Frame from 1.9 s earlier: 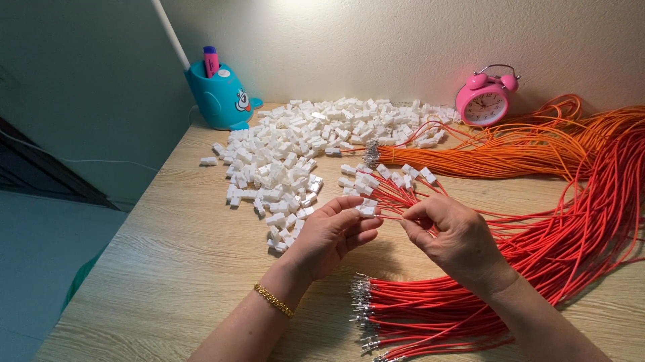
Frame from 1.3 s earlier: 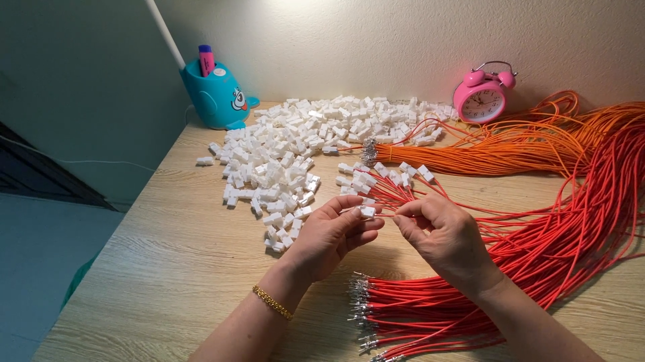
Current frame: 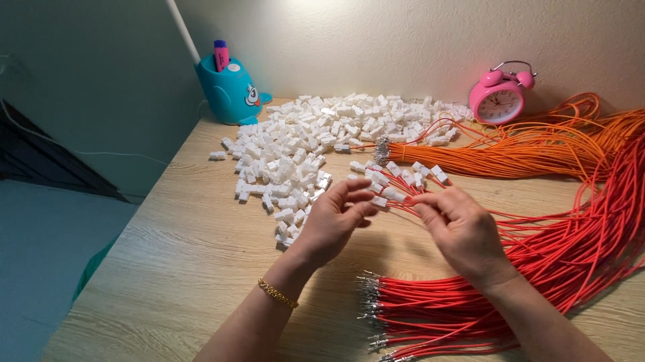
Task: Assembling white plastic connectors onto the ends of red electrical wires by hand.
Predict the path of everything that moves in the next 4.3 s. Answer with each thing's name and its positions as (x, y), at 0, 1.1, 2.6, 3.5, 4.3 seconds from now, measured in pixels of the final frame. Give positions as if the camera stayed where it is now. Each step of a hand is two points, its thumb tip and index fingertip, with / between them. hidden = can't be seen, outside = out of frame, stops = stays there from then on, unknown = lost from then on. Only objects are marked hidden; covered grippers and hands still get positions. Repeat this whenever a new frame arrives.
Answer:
red wire with metal terminal: hidden (393, 281) (407, 218) stops
left hand: (373, 204)/(371, 183) (368, 205)/(369, 199) (368, 205)/(369, 196) (377, 211)/(378, 200) (375, 211)/(375, 201)
right hand: (415, 206)/(412, 199) (398, 286)/(411, 286) (420, 219)/(413, 235) stops

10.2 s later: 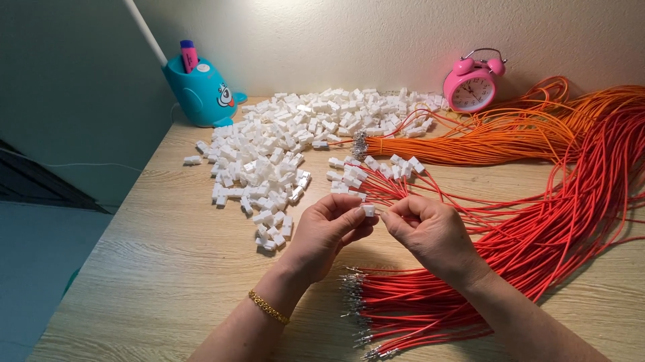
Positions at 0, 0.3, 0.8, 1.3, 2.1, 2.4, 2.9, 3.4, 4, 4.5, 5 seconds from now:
white plastic connector: (368, 210) (361, 207) (356, 208) (366, 211) (371, 212) (368, 209) (413, 170) (412, 176) (412, 176) hidden hidden
red wire with metal terminal: (382, 212) (386, 215) (384, 213) (381, 216) (381, 213) (376, 211) (426, 186) hidden hidden hidden hidden
red wire with metal terminal: hidden hidden hidden hidden hidden hidden hidden (377, 274) (380, 218) (384, 207) (378, 212)
left hand: (365, 209)/(362, 202) (356, 205)/(356, 198) (351, 206)/(358, 196) (358, 209)/(361, 198) (365, 210)/(366, 200) (363, 206)/(363, 196) (308, 182)/(310, 167) (291, 237)/(279, 225) (328, 215)/(320, 210) (340, 198)/(343, 182) (334, 191)/(336, 185)
right hand: (384, 221)/(383, 223) (391, 220)/(392, 224) (391, 218)/(389, 223) (388, 219)/(389, 225) (383, 218)/(385, 224) (381, 217)/(377, 219) (420, 188)/(422, 179) (385, 279)/(389, 279) (392, 223)/(386, 223) (388, 206)/(391, 202) (384, 215)/(385, 209)

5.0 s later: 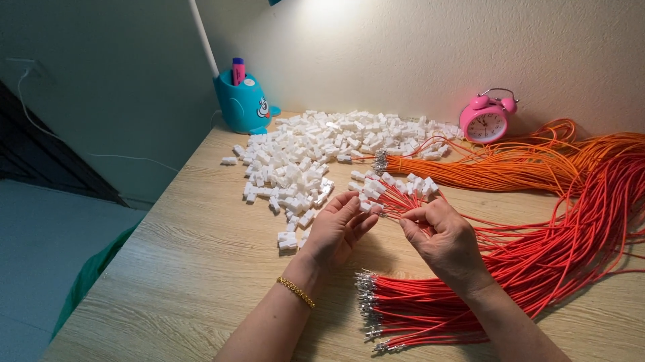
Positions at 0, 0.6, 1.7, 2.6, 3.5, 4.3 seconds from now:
white plastic connector: (364, 205) (376, 207) (381, 212) (384, 205) stops
left hand: (356, 198)/(357, 194) (366, 203)/(367, 196) (376, 209)/(375, 200) (379, 201)/(376, 192) stops

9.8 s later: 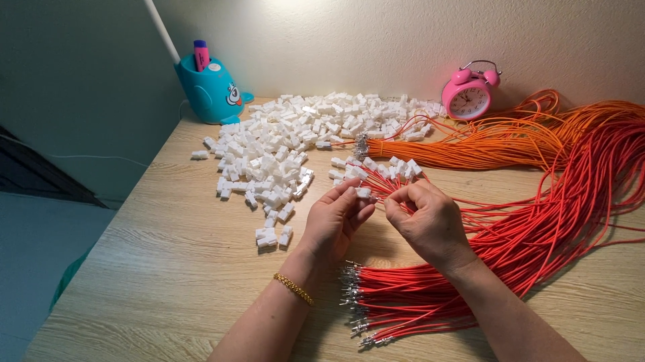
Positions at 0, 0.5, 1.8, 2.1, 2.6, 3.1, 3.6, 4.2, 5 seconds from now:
white plastic connector: (363, 192) (367, 195) (378, 187) (409, 175) (409, 172) (409, 172) hidden hidden hidden
red wire with metal terminal: (383, 200) (381, 201) (390, 191) (415, 191) hidden hidden hidden hidden hidden
white plastic connector: hidden hidden hidden hidden hidden (334, 216) (359, 186) (358, 187) (368, 189)
red wire with metal terminal: hidden hidden hidden hidden (371, 271) (378, 211) (384, 195) stops
left hand: (354, 191)/(357, 181) (358, 191)/(362, 181) (368, 186)/(367, 174) (304, 202)/(304, 186) (292, 242)/(286, 220) (326, 220)/(326, 212) (373, 196)/(371, 173) (349, 180)/(355, 175) (358, 181)/(360, 177)
right hand: (387, 203)/(389, 203) (385, 205)/(388, 205) (391, 193)/(392, 189) (410, 194)/(418, 177) (377, 271)/(387, 271) (388, 216)/(381, 218) (387, 194)/(387, 192) (391, 201)/(392, 197) (390, 202)/(391, 199)

